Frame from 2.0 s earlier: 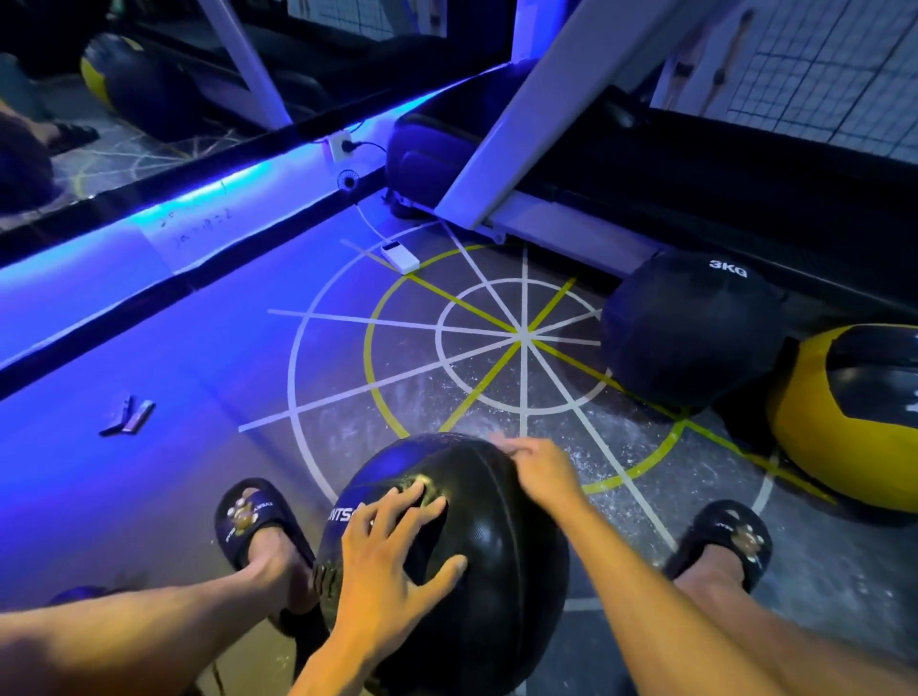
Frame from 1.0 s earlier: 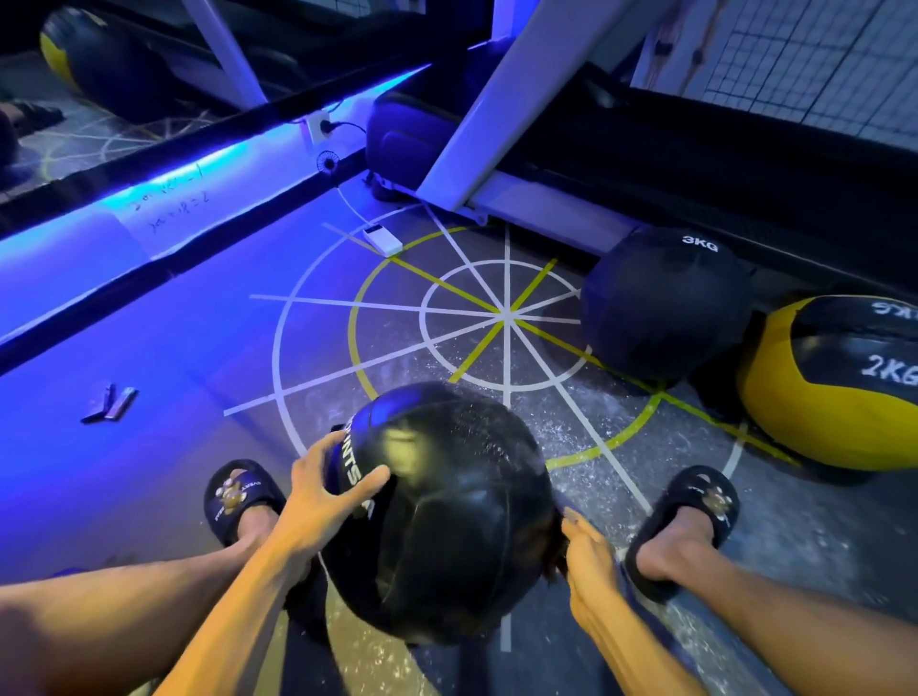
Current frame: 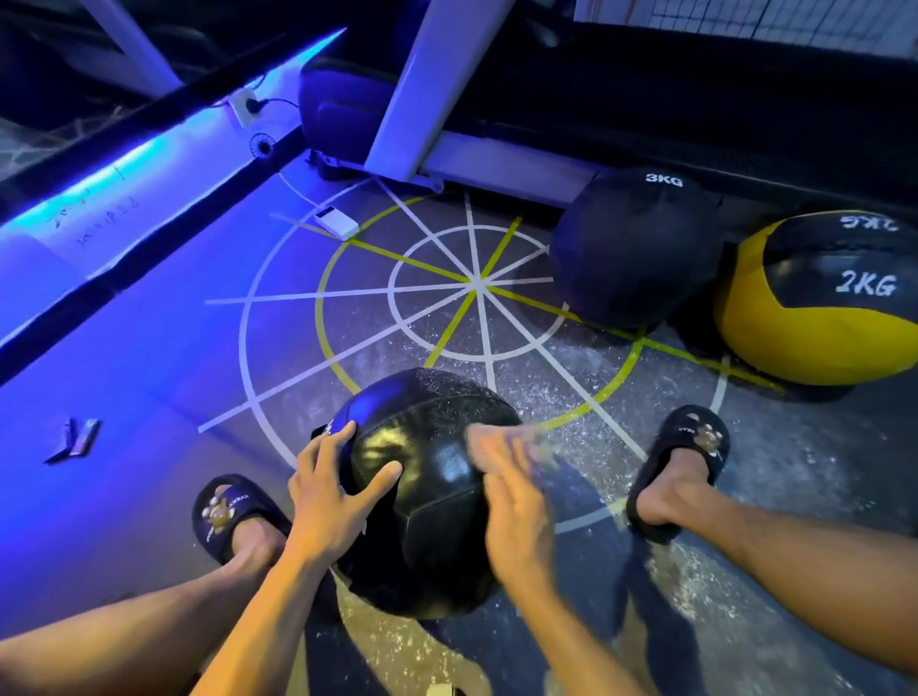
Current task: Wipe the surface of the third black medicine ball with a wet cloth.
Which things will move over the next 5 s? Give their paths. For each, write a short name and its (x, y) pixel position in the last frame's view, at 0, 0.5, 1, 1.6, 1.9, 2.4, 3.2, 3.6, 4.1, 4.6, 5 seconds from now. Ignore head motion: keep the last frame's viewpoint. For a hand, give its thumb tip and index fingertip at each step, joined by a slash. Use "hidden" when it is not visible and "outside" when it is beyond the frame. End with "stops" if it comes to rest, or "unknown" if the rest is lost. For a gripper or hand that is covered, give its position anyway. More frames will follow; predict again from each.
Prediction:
black MOUNTSEA medicine ball: (427, 492) (438, 495) (434, 504) (440, 528) (447, 539) (454, 564) (422, 510) (421, 505) (421, 508) (419, 506) (420, 488)
small pale wet cloth: (509, 449) (453, 434) (470, 395) (469, 403) (520, 417) (557, 473) (460, 469) (472, 446) (496, 399) (437, 424) (434, 412)
left hand: (392, 470)/(356, 426) (410, 477)/(373, 431) (414, 494)/(374, 444) (433, 547)/(386, 481) (406, 523)/(381, 513) (369, 499)/(384, 501) (387, 456)/(360, 421) (386, 448)/(360, 415) (396, 456)/(369, 420) (392, 457)/(368, 421) (380, 429)/(373, 393)
right hand: (490, 471)/(486, 431) (433, 481)/(402, 441) (463, 424)/(433, 397) (481, 412)/(453, 403) (521, 420)/(506, 415) (555, 488)/(536, 472) (469, 512)/(441, 468) (461, 485)/(447, 443) (504, 406)/(478, 384) (431, 472)/(391, 444) (449, 441)/(414, 438)

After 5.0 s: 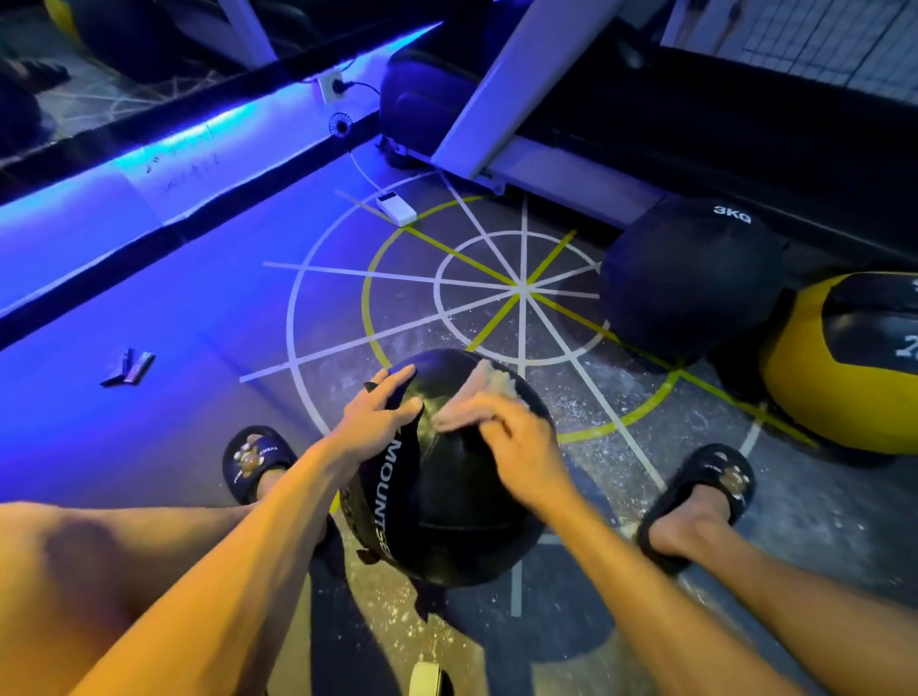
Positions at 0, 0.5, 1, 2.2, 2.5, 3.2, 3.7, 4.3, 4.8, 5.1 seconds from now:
black MOUNTSEA medicine ball: (448, 466) (461, 454) (463, 453) (460, 486) (459, 483) (460, 486) (454, 514) (460, 527) (466, 525) (470, 525)
small pale wet cloth: (478, 395) (566, 455) (561, 618) (484, 425) (483, 428) (455, 439) (478, 465) (510, 431) (539, 417) (527, 415)
left hand: (420, 403)/(417, 369) (444, 370)/(433, 349) (435, 369)/(430, 345) (434, 433)/(434, 398) (436, 428)/(431, 393) (436, 443)/(432, 405) (454, 465)/(430, 411) (449, 503)/(428, 439) (465, 509)/(443, 441) (471, 511)/(454, 440)
right hand: (487, 424)/(455, 415) (589, 423)/(559, 411) (550, 563)/(544, 578) (504, 421)/(510, 407) (503, 451)/(497, 432) (463, 455)/(451, 447) (486, 479)/(471, 456) (515, 440)/(497, 435) (534, 407)/(524, 406) (519, 412)/(517, 417)

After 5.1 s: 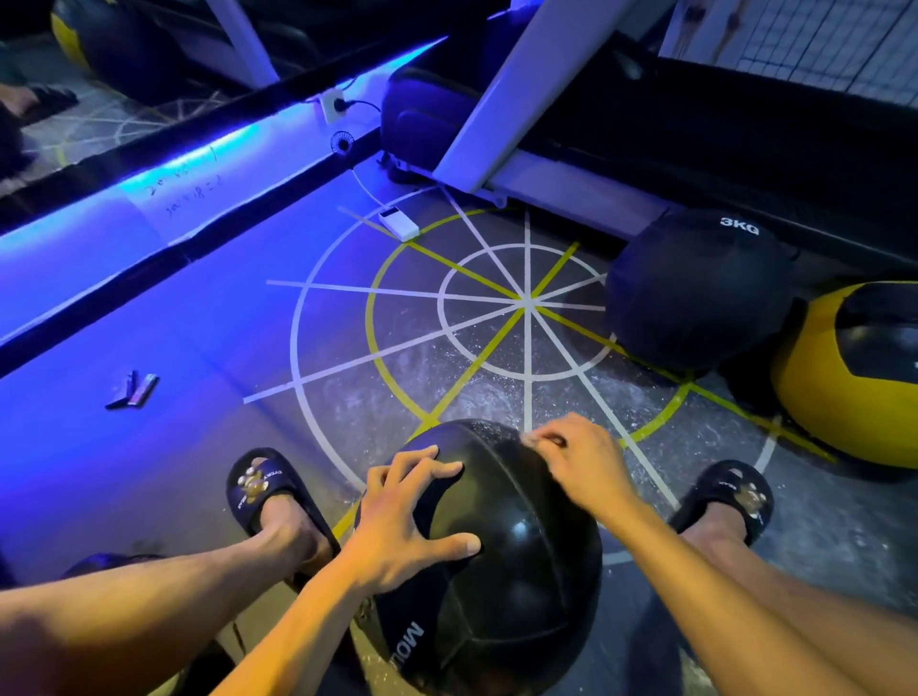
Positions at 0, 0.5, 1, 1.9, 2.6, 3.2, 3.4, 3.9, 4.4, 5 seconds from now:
black MOUNTSEA medicine ball: (480, 560) (478, 559) (479, 554) (486, 571) (450, 528) (445, 530) (448, 530) (445, 540) (448, 547) (464, 575)
small pale wet cloth: (536, 439) (527, 441) (504, 429) (602, 500) (556, 516) (526, 467) (461, 470) (467, 439) (507, 425) (581, 508)
left hand: (481, 545)/(462, 468) (488, 549)/(469, 469) (492, 549)/(474, 471) (436, 484)/(415, 456) (407, 480)/(368, 425) (447, 506)/(412, 434) (453, 505)/(417, 433) (459, 530)/(424, 453) (461, 553)/(431, 474) (413, 515)/(378, 490)
right hand: (528, 437)/(526, 441) (516, 423)/(516, 427) (499, 428)/(495, 429) (594, 491)/(589, 510) (566, 505)/(560, 484) (534, 461)/(521, 458) (468, 475)/(453, 460) (470, 443)/(462, 434) (509, 422)/(494, 422) (578, 502)/(563, 518)

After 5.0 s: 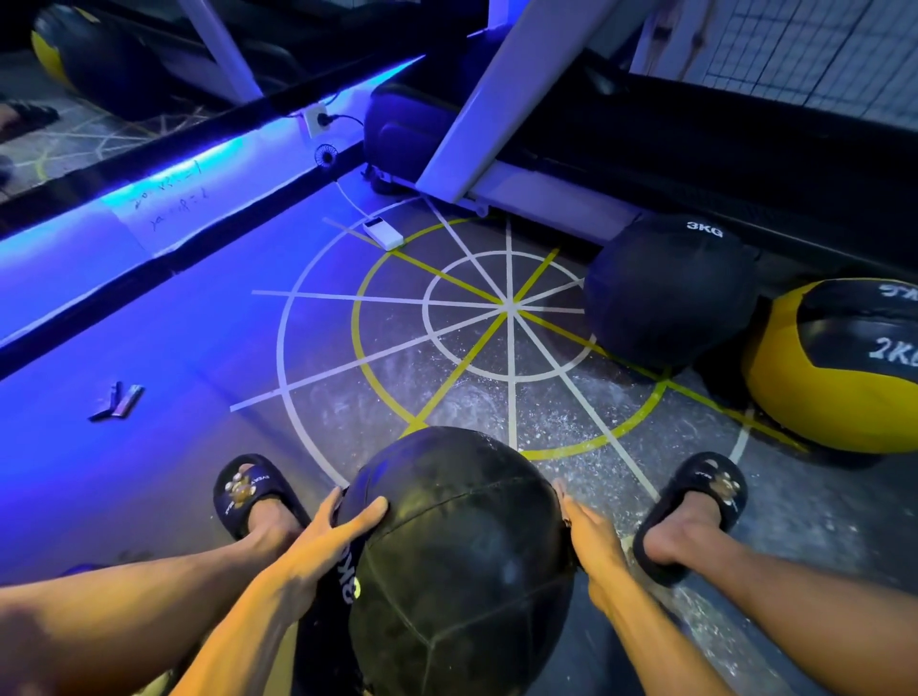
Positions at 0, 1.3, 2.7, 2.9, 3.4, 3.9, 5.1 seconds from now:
black MOUNTSEA medicine ball: (449, 564) (440, 520) (478, 533) (476, 535) (486, 555) (477, 552) (440, 549)
small pale wet cloth: (561, 498) (527, 439) (464, 413) (474, 403) (572, 464) (594, 483) (531, 472)
left hand: (396, 504)/(364, 486) (407, 482)/(374, 441) (481, 537)/(431, 458) (481, 538)/(431, 456) (451, 486)/(427, 477) (468, 474)/(462, 476) (433, 481)/(442, 457)
right hand: (558, 492)/(544, 508) (538, 431)/(522, 415) (464, 412)/(455, 418) (464, 407)/(464, 418) (574, 461)/(558, 451) (605, 466)/(601, 450) (542, 488)/(518, 474)

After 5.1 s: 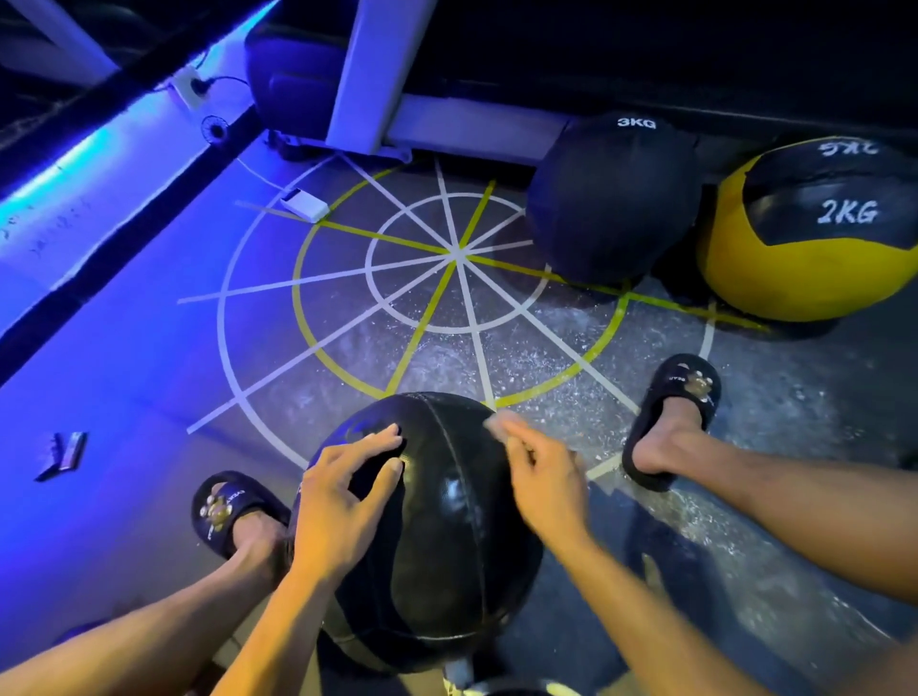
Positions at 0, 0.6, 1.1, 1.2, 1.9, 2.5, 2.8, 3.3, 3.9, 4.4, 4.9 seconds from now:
black MOUNTSEA medicine ball: (420, 531) (430, 544) (449, 568) (447, 567) (438, 548) (422, 537) (403, 543) (401, 516) (167, 411) (128, 356) (113, 385)
small pale wet cloth: (501, 426) (513, 440) (491, 428) (500, 425) (422, 428) (498, 434) (459, 424) (435, 400) (310, 264) (259, 303) (196, 355)
left hand: (399, 463)/(402, 436) (396, 468)/(402, 445) (442, 505)/(420, 464) (445, 506)/(422, 465) (446, 491)/(426, 453) (385, 426)/(365, 432) (355, 476)/(317, 469) (327, 445)/(311, 495) (120, 299)/(93, 342) (65, 348)/(61, 391) (62, 315)/(54, 304)
right hand: (515, 439)/(488, 431) (527, 438)/(508, 416) (499, 425)/(481, 419) (504, 422)/(490, 421) (429, 423)/(419, 426) (507, 421)/(476, 413) (466, 412)/(442, 404) (443, 391)/(420, 380) (315, 236)/(284, 241) (263, 294)/(245, 283) (216, 370)/(191, 345)

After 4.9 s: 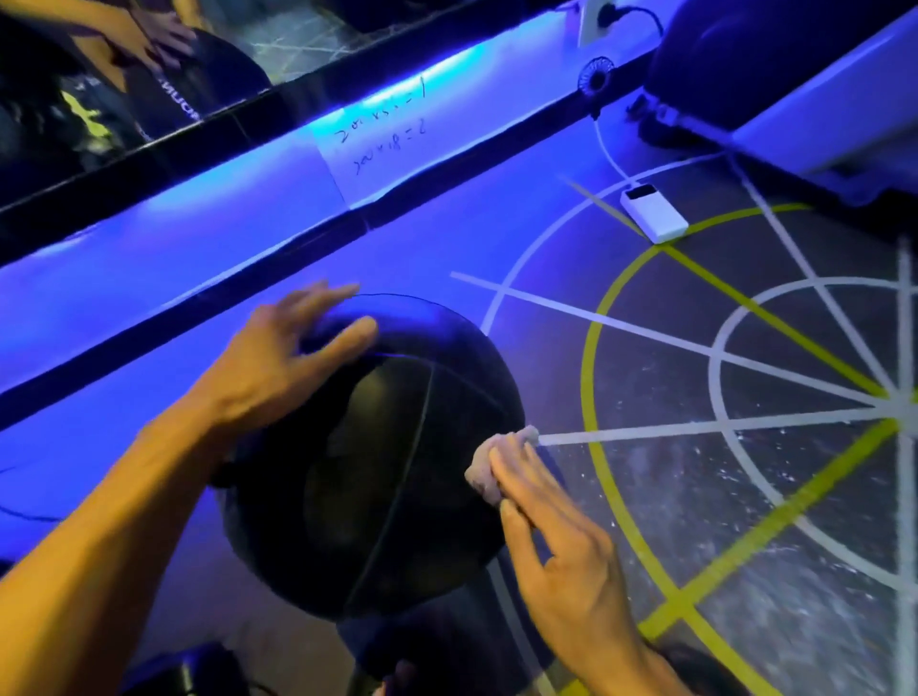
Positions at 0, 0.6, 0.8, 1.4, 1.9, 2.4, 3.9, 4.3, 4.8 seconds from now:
black MOUNTSEA medicine ball: (373, 456) (366, 502) (365, 512) (378, 517) (377, 520) (398, 504) (495, 448) (544, 438) (549, 395)
small pale wet cloth: (496, 462) (480, 376) (437, 369) (448, 374) (495, 387) (390, 506) (510, 353) (529, 359) (535, 484)
left hand: (366, 328)/(360, 284) (343, 440)/(339, 373) (363, 461)/(355, 389) (392, 470)/(390, 399) (331, 435)/(337, 376) (331, 430)/(332, 372) (449, 379)/(454, 331) (491, 425)/(494, 362) (509, 353)/(500, 300)
right hand: (511, 502)/(501, 448) (477, 364)/(460, 357) (448, 380)/(421, 355) (458, 389)/(428, 360) (512, 382)/(484, 350) (413, 551)/(360, 547) (539, 372)/(490, 335) (563, 433)/(482, 397) (568, 536)/(518, 516)

